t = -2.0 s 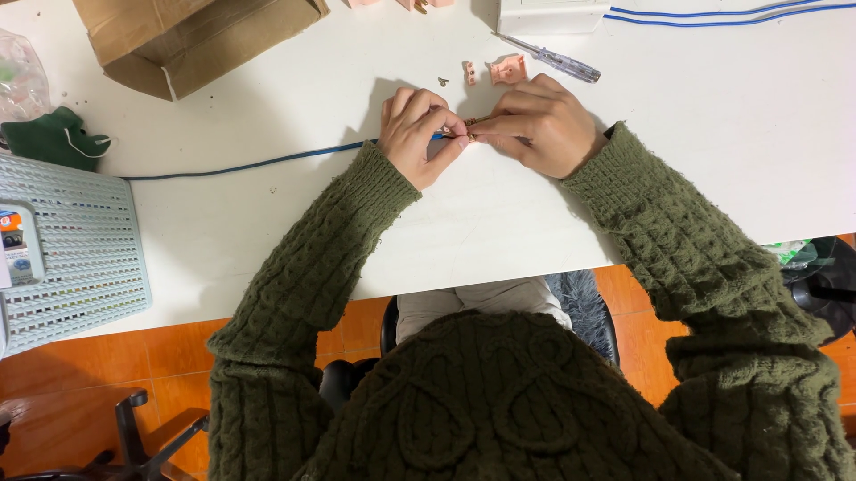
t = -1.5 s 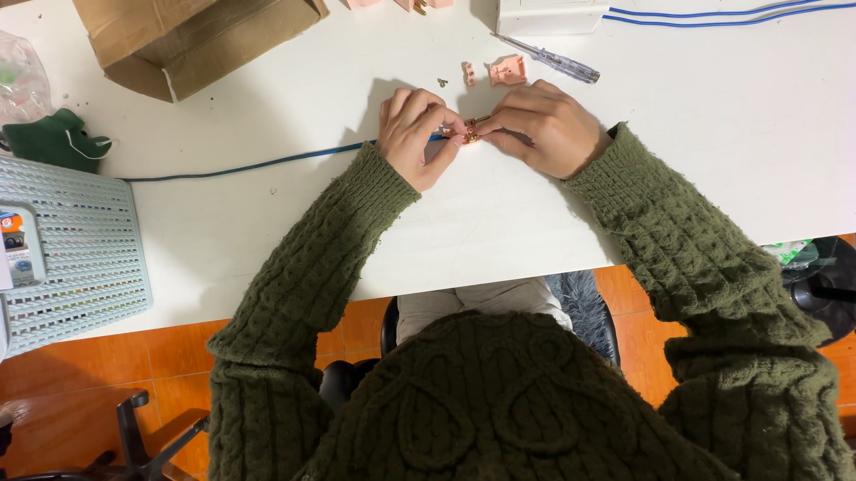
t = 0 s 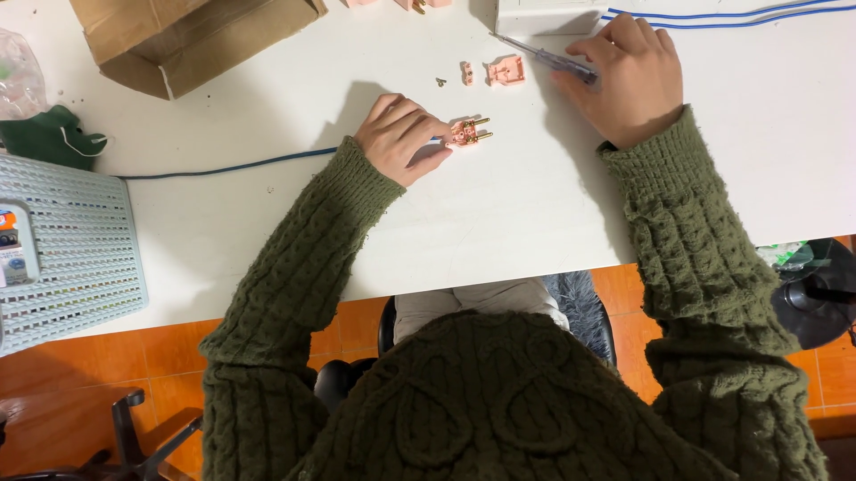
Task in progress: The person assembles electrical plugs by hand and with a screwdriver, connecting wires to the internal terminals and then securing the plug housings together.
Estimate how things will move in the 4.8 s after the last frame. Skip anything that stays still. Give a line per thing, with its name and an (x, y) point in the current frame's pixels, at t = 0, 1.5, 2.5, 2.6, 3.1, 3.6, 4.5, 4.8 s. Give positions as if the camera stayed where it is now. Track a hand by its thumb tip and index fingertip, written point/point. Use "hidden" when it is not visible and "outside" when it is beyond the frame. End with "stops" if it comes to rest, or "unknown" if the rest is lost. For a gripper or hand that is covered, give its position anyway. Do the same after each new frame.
clear-handled screwdriver: (552, 60) (489, 99) (477, 112) (478, 111) (477, 122) (472, 120) (481, 122) (481, 118)
left hand: (450, 140)/(444, 138) (445, 130)/(470, 140) (450, 129)/(464, 142) (450, 131)/(466, 141) (452, 137)/(457, 149) (450, 137)/(457, 149) (450, 137)/(455, 149) (448, 128)/(463, 144)
right hand: (557, 70)/(574, 48) (489, 101)/(475, 64) (484, 113)/(461, 85) (478, 112)/(462, 82) (467, 129)/(455, 100) (464, 128)/(455, 97) (483, 115)/(463, 89) (483, 112)/(462, 88)

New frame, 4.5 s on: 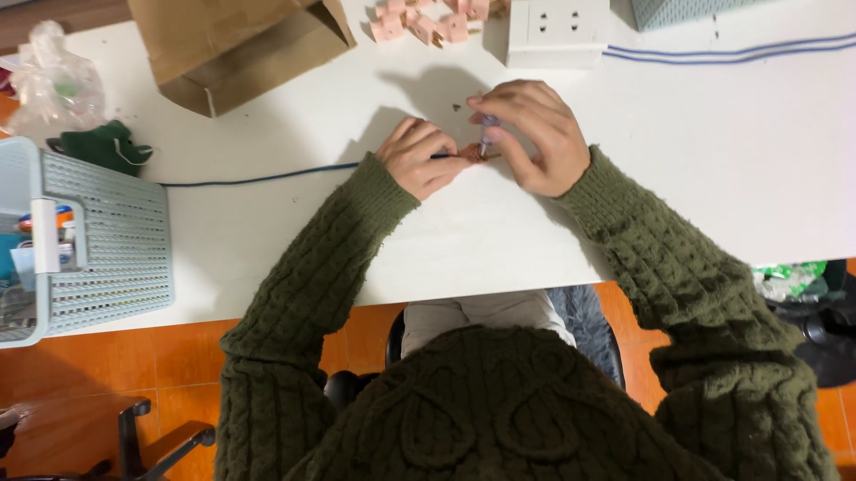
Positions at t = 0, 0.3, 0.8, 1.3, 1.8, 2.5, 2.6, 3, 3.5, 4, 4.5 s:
clear-handled screwdriver: (487, 135) (486, 132) (486, 131) (518, 92) (527, 85) (518, 122) (515, 125) (513, 128) (519, 96) (515, 91) (495, 108)
small pink clamp piece: (479, 97) (479, 97) (479, 97) (479, 97) (479, 97) (476, 142) stops
left hand: (460, 153)/(464, 164) (457, 145)/(471, 159) (450, 145)/(466, 160) (455, 159)/(464, 146) (406, 102)/(412, 89) (428, 118)/(437, 107) (431, 120)/(439, 109) (454, 138)/(459, 126) (480, 154)/(475, 141) (479, 150)/(463, 149) (477, 146)/(456, 144)
right hand: (489, 130)/(472, 108) (489, 127)/(470, 106) (488, 127)/(469, 111) (524, 91)/(517, 69) (488, 102)/(485, 77) (480, 154)/(477, 130) (480, 158)/(477, 137) (478, 161)/(474, 140) (521, 97)/(491, 69) (510, 97)/(511, 77) (502, 111)/(495, 91)

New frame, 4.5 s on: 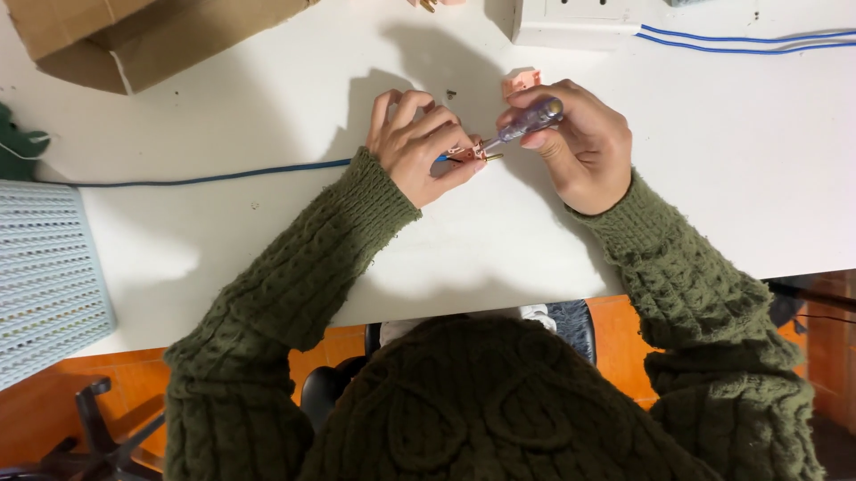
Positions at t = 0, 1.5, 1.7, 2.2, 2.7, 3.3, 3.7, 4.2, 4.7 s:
clear-handled screwdriver: (522, 126) (484, 147) (483, 151) (498, 148) (510, 155) (576, 98) (541, 130) (528, 141) (520, 144)
blue cable: (261, 171) (245, 171) (243, 173) (257, 174) (267, 170) (262, 170) stops
pink plug cover: (520, 84) (520, 84) (520, 84) (520, 84) (520, 84) (525, 93) (478, 136) (471, 152) (469, 156)
left hand: (484, 152)/(459, 148) (480, 149)/(464, 141) (483, 154)/(460, 144) (487, 158)/(450, 155) (483, 164)/(452, 157) (486, 174)/(477, 132) (468, 139)/(454, 152) (452, 185)/(449, 138) (469, 191)/(450, 138)
right hand: (532, 134)/(520, 101) (489, 161)/(487, 127) (484, 154)/(484, 135) (492, 150)/(484, 126) (500, 159)/(488, 124) (519, 99)/(531, 84) (476, 170)/(486, 106) (474, 172)/(476, 139) (474, 172)/(475, 145)

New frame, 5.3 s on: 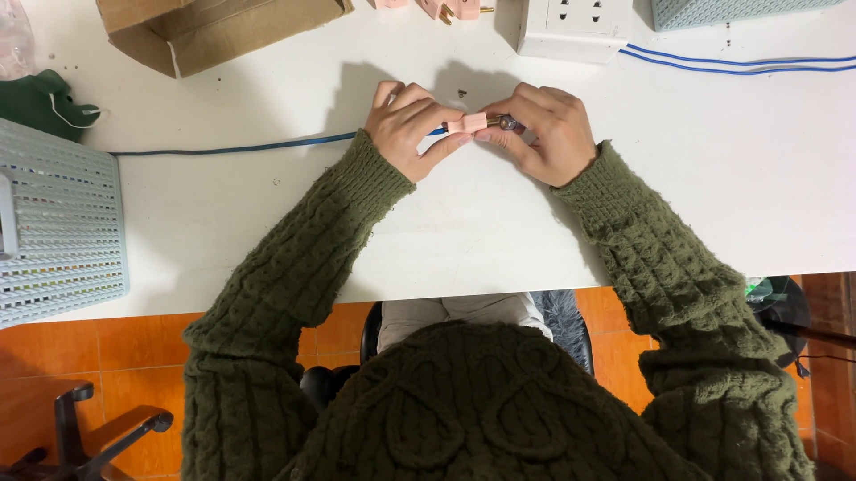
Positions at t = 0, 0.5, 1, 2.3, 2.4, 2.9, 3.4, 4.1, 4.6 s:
clear-handled screwdriver: (524, 127) (512, 104) (508, 107) (489, 100) (488, 102) (492, 98) (502, 97) (504, 91) (493, 88)
pink plug base with brass prongs: (469, 126) (418, 59) (426, 64) (426, 66) (429, 68) (441, 95) (448, 100) (415, 54) (432, 73)
blue cable: (281, 144) (261, 127) (258, 129) (256, 127) (257, 125) (265, 128) (263, 133) (253, 154) (263, 150)
pink plug cover: (468, 122) (418, 56) (426, 62) (426, 64) (429, 66) (441, 91) (448, 98) (415, 52) (432, 71)
left hand: (469, 131)/(457, 121) (412, 70)/(411, 39) (416, 76)/(418, 42) (421, 81)/(418, 48) (423, 82)/(420, 49) (440, 103)/(440, 77) (458, 122)/(452, 80) (412, 71)/(408, 46) (431, 84)/(420, 75)
right hand: (478, 133)/(482, 114) (476, 102)/(465, 93) (468, 106)/(465, 105) (451, 109)/(456, 98) (452, 109)/(455, 98) (449, 98)/(455, 85) (455, 95)/(470, 99) (464, 92)/(466, 89) (465, 91)/(462, 82)

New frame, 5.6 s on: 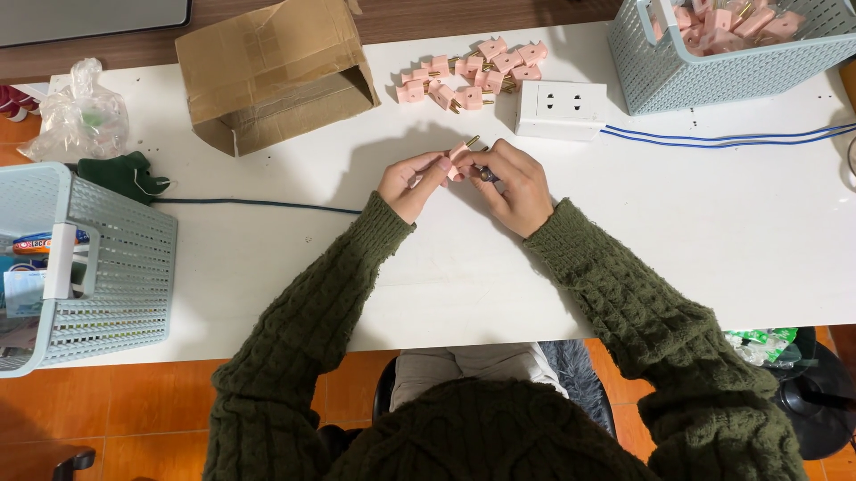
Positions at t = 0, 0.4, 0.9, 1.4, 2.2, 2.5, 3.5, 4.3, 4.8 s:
clear-handled screwdriver: (494, 176) (494, 175) (502, 173) (497, 172) (510, 162) (539, 148) (489, 163) stops
pink plug base with brass prongs: (459, 159) (457, 161) (458, 160) (459, 157) (462, 159) (427, 130) (432, 133) (442, 140) (443, 139)
pink plug cover: (457, 158) (456, 159) (456, 159) (458, 156) (461, 158) (427, 130) (431, 133) (439, 138) (440, 137)
left hand: (450, 160)/(457, 153) (450, 162)/(457, 153) (452, 167)/(455, 153) (449, 167)/(452, 153) (457, 168)/(458, 154) (413, 133)/(422, 126) (423, 142)/(426, 130) (444, 155)/(431, 148) (442, 154)/(433, 144)
right hand: (469, 170)/(464, 165) (468, 170)/(462, 166) (467, 170)/(468, 159) (465, 169)/(465, 162) (469, 164)/(480, 150) (532, 143)/(518, 118) (491, 168)/(490, 154) (489, 166)/(498, 156) (484, 167)/(494, 155)

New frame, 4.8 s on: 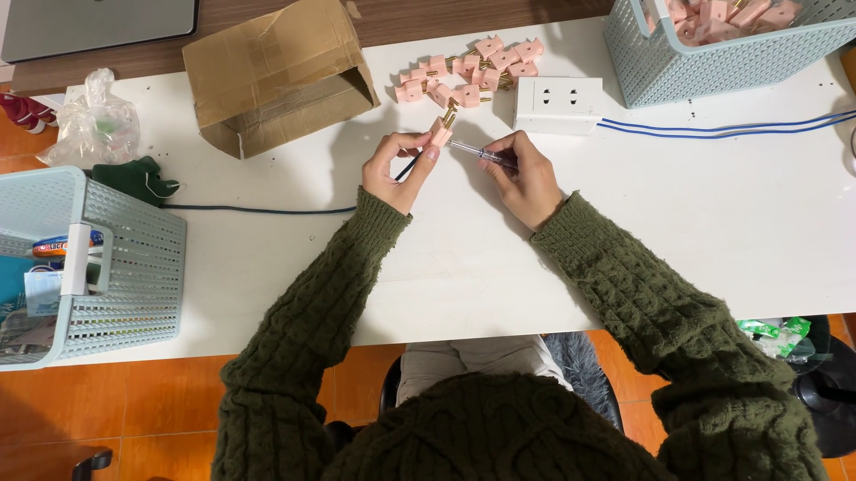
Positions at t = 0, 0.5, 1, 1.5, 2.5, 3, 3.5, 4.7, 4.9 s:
clear-handled screwdriver: (487, 156) (487, 156) (485, 157) (484, 157) (484, 157) (470, 162) (477, 165) (468, 179) (473, 158)
left hand: (439, 150)/(430, 141) (437, 151)/(431, 143) (435, 151)/(432, 143) (436, 151)/(431, 144) (435, 152)/(430, 145) (419, 147)/(422, 141) (425, 149)/(425, 144) (421, 152)/(426, 142) (415, 143)/(417, 132)
right hand: (482, 162)/(492, 151) (479, 162)/(490, 151) (477, 165)/(489, 152) (477, 165)/(488, 151) (475, 167)/(483, 150) (473, 168)/(470, 174) (464, 182)/(474, 163) (469, 174)/(457, 196) (472, 168)/(474, 164)

